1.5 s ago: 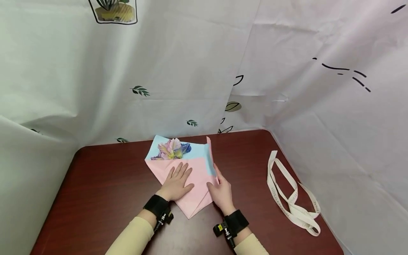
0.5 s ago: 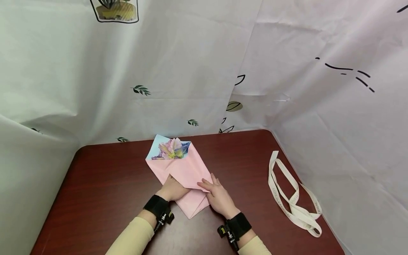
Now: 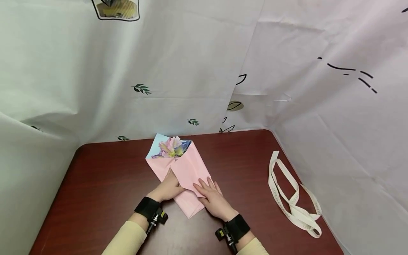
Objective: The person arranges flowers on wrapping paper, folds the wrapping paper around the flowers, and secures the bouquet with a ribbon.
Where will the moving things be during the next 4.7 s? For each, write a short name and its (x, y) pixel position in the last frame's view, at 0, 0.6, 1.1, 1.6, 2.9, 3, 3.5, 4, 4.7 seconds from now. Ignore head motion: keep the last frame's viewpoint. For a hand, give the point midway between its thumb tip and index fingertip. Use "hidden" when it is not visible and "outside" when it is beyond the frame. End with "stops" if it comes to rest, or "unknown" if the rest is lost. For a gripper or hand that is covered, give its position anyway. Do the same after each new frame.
flower bouquet in pink and blue wrapping paper: (180, 172) (180, 173) (180, 174) (180, 174) (173, 176) (173, 177) (172, 178) (171, 180) (170, 181)
left hand: (188, 180) (189, 199) (188, 197) (175, 180) (161, 199) (159, 200) (157, 203) (154, 204) (166, 194)
right hand: (196, 194) (194, 195) (186, 198) (188, 196) (194, 193) (194, 193) (194, 193) (192, 196) (194, 197)

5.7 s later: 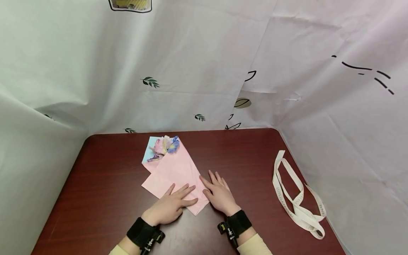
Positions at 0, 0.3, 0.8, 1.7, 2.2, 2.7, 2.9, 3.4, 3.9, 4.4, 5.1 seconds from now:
flower bouquet in pink and blue wrapping paper: (176, 175) (180, 170) (189, 166) (193, 166) stops
left hand: (190, 205) (193, 202) (194, 195) (204, 208) (204, 210) (204, 209) (204, 209) (204, 209) (204, 208) (204, 208) (193, 158)
right hand: (202, 186) (205, 186) (205, 193) (210, 191) (211, 165) (210, 152) (211, 149) (210, 149) (203, 181) (204, 190) unknown

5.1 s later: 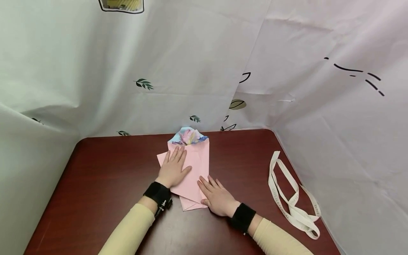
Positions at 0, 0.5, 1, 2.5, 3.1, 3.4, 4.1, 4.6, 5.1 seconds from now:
left hand: (189, 160) (182, 161) (196, 196) (197, 200) (197, 201) (197, 201) (196, 200) (194, 188) (182, 184)

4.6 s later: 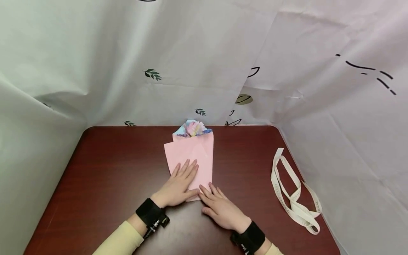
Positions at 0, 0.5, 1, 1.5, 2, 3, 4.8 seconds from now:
flower bouquet in pink and blue wrapping paper: (193, 161) (194, 161) (194, 161) (192, 164) (187, 167) (189, 172) (99, 166)
left hand: (199, 180) (188, 176) (174, 181) (185, 181) (182, 182) (173, 183) (79, 183)
right hand: (200, 203) (210, 196) (218, 178) (207, 186) (196, 187) (198, 185) (198, 183)

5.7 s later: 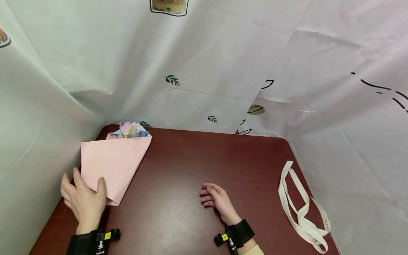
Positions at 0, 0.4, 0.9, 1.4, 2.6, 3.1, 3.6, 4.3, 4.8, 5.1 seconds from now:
cream ribbon: (303, 214) (303, 214) (303, 214) (302, 209) (279, 199) (228, 199) (217, 198) (211, 179) (215, 183) (217, 181)
left hand: (85, 175) (91, 174) (116, 162) (131, 159) (177, 161) (223, 190) (193, 185) (146, 176) (119, 182) (126, 179)
right hand: (206, 188) (208, 188) (280, 187) (290, 200) (259, 180) (212, 195) (230, 187) (277, 185) (317, 184) (311, 184)

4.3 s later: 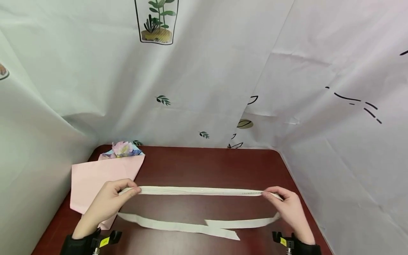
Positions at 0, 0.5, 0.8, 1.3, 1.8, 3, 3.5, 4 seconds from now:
left hand: (137, 193) (110, 200) (118, 197) (132, 197) (157, 201) (130, 200) (83, 208) (82, 208)
right hand: (267, 195) (304, 192) (300, 193) (280, 194) (257, 199) (232, 206) stops

